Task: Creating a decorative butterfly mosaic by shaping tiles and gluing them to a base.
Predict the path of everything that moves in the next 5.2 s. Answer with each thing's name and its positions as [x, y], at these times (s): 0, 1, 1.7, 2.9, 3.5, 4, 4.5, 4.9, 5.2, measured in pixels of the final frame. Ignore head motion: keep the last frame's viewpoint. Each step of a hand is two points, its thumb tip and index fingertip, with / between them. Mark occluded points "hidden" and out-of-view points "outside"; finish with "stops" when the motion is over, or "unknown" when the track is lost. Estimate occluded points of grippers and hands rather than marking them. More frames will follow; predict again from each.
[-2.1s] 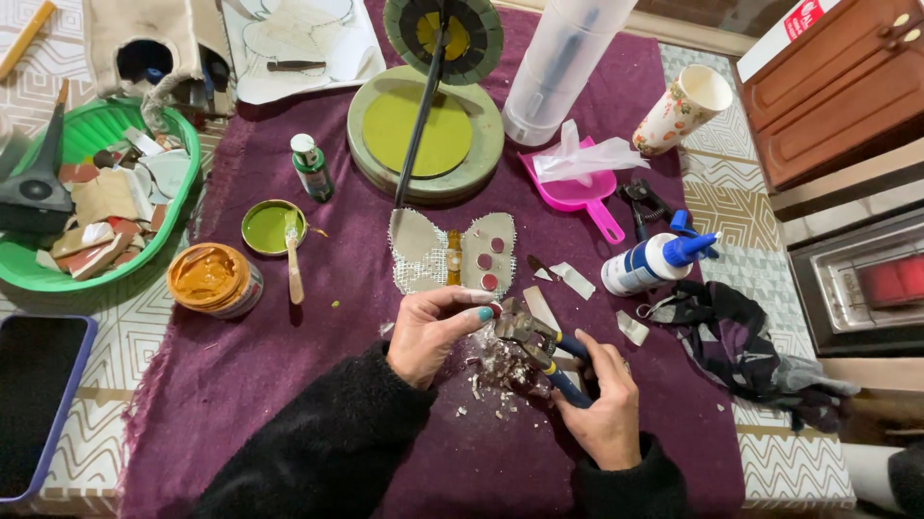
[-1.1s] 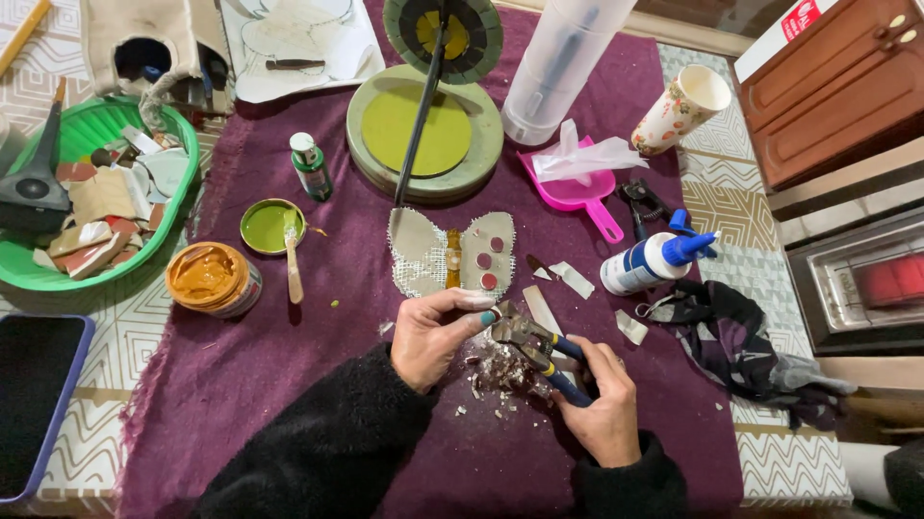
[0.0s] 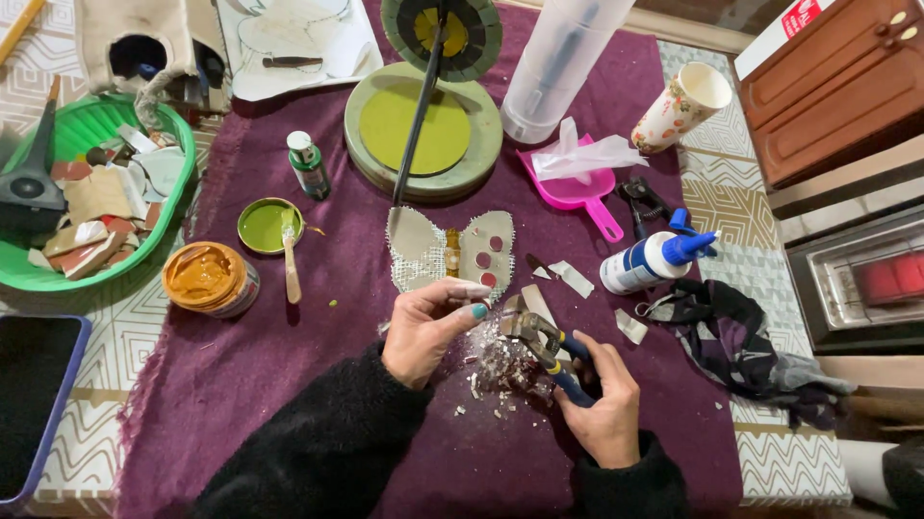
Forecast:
tile nippers with blue and yellow handles: [546, 345] [537, 356] [538, 361] [536, 348] [537, 349] [533, 350] [537, 351] [566, 343] [551, 342]
small round red tile piece: [484, 306] [491, 317] [491, 326] [494, 312] [493, 316] [489, 318] [489, 311] [484, 303] [480, 306]
left hand: [478, 312]/[484, 290] [483, 314]/[494, 312] [486, 326]/[496, 317] [481, 320]/[492, 303] [476, 325]/[492, 305] [470, 325]/[488, 307] [476, 317]/[488, 302] [456, 296]/[477, 292] [474, 314]/[482, 289]
right hand: [560, 384]/[575, 334] [554, 391]/[574, 328] [554, 390]/[564, 345] [554, 390]/[574, 327] [555, 393]/[569, 331] [553, 390]/[564, 337] [554, 383]/[565, 354] [569, 378]/[578, 347] [563, 378]/[575, 341]

